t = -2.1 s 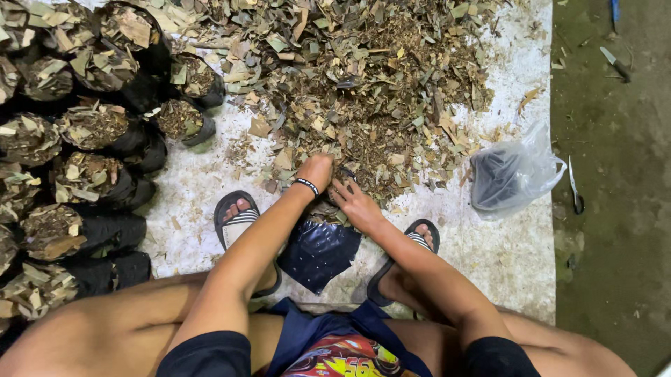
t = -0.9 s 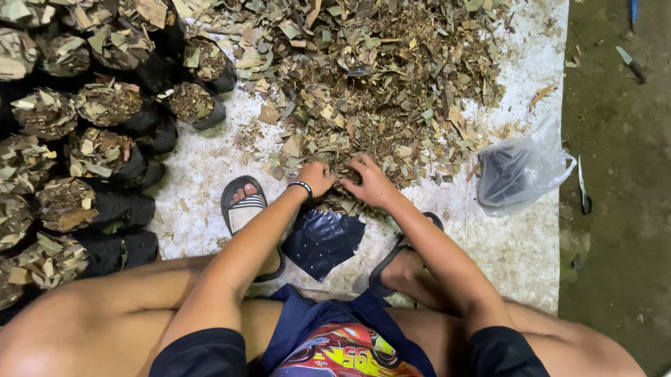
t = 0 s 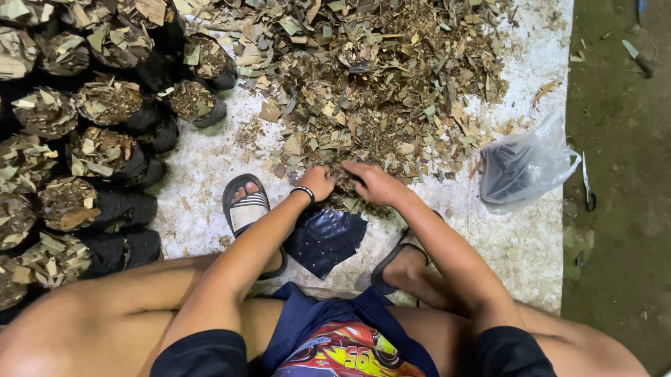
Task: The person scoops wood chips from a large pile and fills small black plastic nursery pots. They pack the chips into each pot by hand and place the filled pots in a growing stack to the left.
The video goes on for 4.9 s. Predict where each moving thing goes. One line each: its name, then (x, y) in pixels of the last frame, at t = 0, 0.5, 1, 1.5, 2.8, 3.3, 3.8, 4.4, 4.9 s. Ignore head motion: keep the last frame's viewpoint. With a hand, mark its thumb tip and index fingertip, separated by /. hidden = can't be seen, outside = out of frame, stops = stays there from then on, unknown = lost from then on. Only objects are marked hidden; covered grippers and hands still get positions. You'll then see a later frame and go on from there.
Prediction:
black nursery pot filled with wood chips: (342, 184) (339, 185) (340, 185) (348, 175) (351, 166) (353, 168) (348, 167) (348, 170) (341, 174)
left hand: (334, 178)/(328, 180) (332, 177)/(329, 179) (335, 173)/(327, 177) (339, 153)/(338, 145) (356, 160)/(350, 150) (340, 151)/(340, 145) (339, 159)/(333, 151) (337, 169)/(329, 161) (338, 170)/(325, 173)
right hand: (355, 183)/(342, 162) (351, 184)/(341, 174) (358, 181)/(335, 168) (365, 172)/(367, 160) (381, 142)/(386, 133) (365, 138)/(390, 116) (368, 145)/(372, 125) (391, 140)/(394, 124) (348, 166)/(338, 148)

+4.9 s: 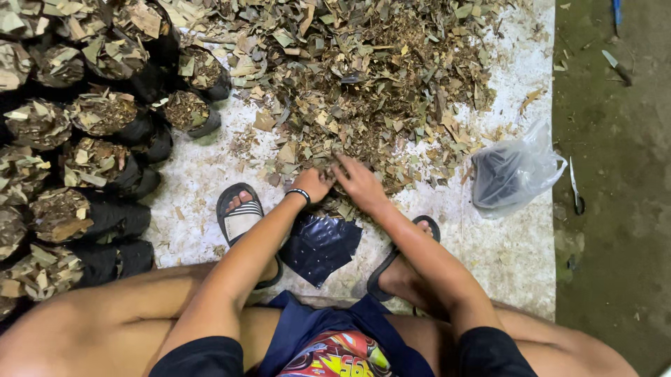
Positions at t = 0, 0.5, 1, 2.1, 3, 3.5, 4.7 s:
left hand: (333, 182)/(321, 185) (326, 178)/(324, 168) (328, 177)/(323, 177) (328, 180)/(322, 179) (330, 168)/(335, 164) (338, 166)/(333, 153) (346, 166)/(344, 158)
right hand: (343, 178)/(333, 161) (343, 199)/(338, 175) (375, 166)/(370, 146) (335, 205)/(329, 187) (331, 197)/(336, 170) (360, 192)/(364, 180) (335, 195)/(351, 167)

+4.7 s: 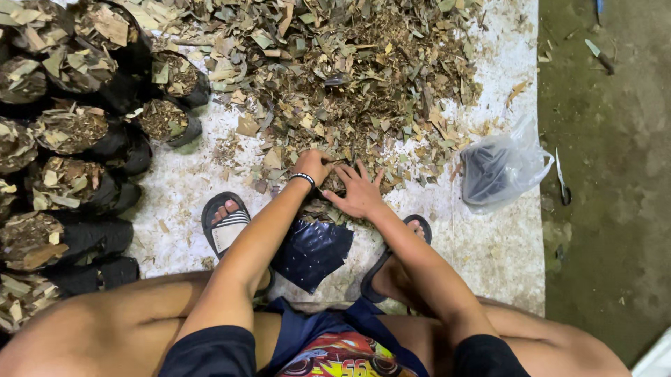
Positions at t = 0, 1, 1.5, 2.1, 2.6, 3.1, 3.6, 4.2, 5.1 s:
left hand: (333, 166)/(330, 159) (322, 164)/(321, 162) (327, 160)/(324, 156) (320, 157)/(313, 155) (338, 166)/(341, 162) (334, 161)/(335, 157) (327, 193)/(326, 162) (328, 189)/(321, 157) (330, 179)/(320, 158)
right hand: (324, 196)/(338, 167) (321, 203)/(327, 166) (338, 183)/(336, 168) (353, 181)/(355, 165) (324, 204)/(341, 175) (328, 195)/(337, 176) (335, 197)/(343, 160) (339, 190)/(345, 169) (349, 178)/(346, 170)

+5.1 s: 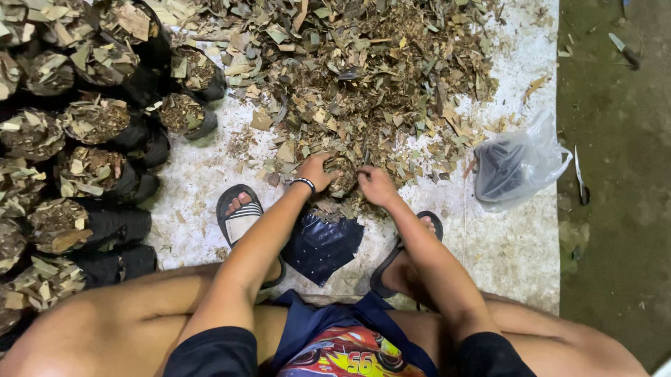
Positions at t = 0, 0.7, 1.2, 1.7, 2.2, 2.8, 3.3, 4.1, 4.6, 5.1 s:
black nursery pot filled with wood chips: (340, 176) (326, 179) (321, 185) (332, 182) (330, 185) (329, 182) (327, 182) (292, 102) (147, 134) (169, 159)
left hand: (342, 175)/(332, 155) (319, 170)/(311, 173) (337, 162)/(330, 167) (316, 197)/(312, 156) (337, 204)/(318, 163) (335, 202)/(317, 162) (336, 200)/(319, 161) (312, 122)/(277, 59) (212, 133)/(148, 96) (218, 154)/(166, 147)
right hand: (361, 175)/(358, 167) (335, 196)/(326, 173) (323, 201)/(338, 183) (363, 178)/(364, 157) (356, 186)/(357, 167) (334, 193)/(344, 169) (334, 192)/(343, 170) (369, 140)/(371, 130) (351, 165)/(354, 149) (347, 172)/(348, 155)

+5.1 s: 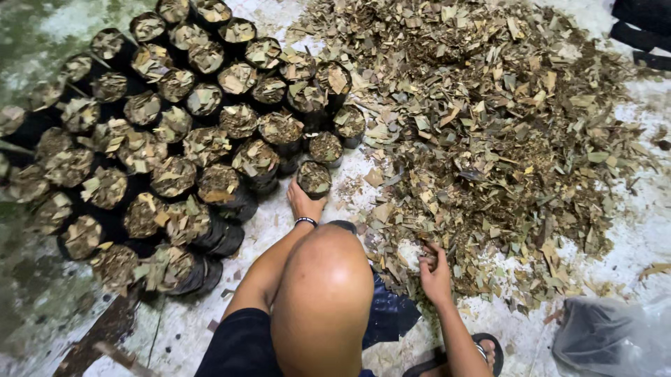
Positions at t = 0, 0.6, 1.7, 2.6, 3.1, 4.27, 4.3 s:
black nursery pot filled with wood chips: (313, 179) (309, 173) (382, 205) stops
empty black plastic nursery bag: hidden hidden (415, 292) (430, 226) (441, 233) (441, 218) (442, 219)
left hand: (326, 197)/(297, 176) (322, 188)/(288, 172) (375, 217)/(371, 198) (407, 212)/(407, 204) (438, 240)/(425, 229) (422, 221)/(417, 210) (423, 223)/(419, 210)
right hand: (423, 260)/(429, 245) (374, 311)/(378, 285) (410, 275)/(407, 274) (455, 240)/(456, 236) (435, 236)/(443, 244) (448, 234)/(451, 232) (446, 234)/(451, 231)

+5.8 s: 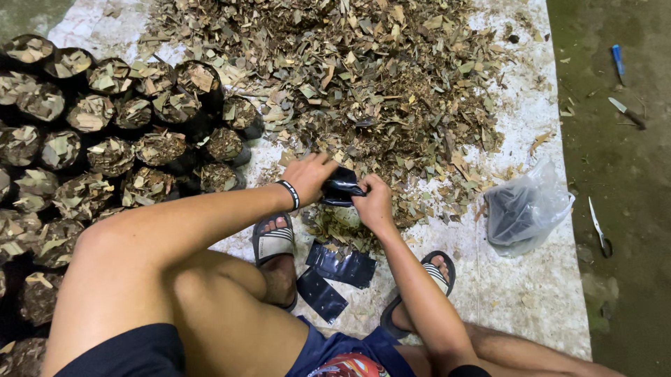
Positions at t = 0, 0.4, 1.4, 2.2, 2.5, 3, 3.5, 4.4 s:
empty black plastic nursery bag: (340, 186) (328, 185) (304, 227) (301, 210) stops
left hand: (320, 187)/(331, 170) (315, 184)/(320, 169) (299, 209)/(317, 210) (285, 204)/(295, 196) (290, 204)/(298, 197) (291, 205)/(300, 197) (293, 205)/(298, 199) (288, 206)/(294, 200)
right hand: (355, 190)/(364, 192) (332, 200)/(335, 185) (320, 231)/(321, 224) (364, 216)/(372, 222) (379, 216)/(381, 224) (378, 231)/(406, 195) (386, 203)/(387, 184) (354, 276)/(341, 258)

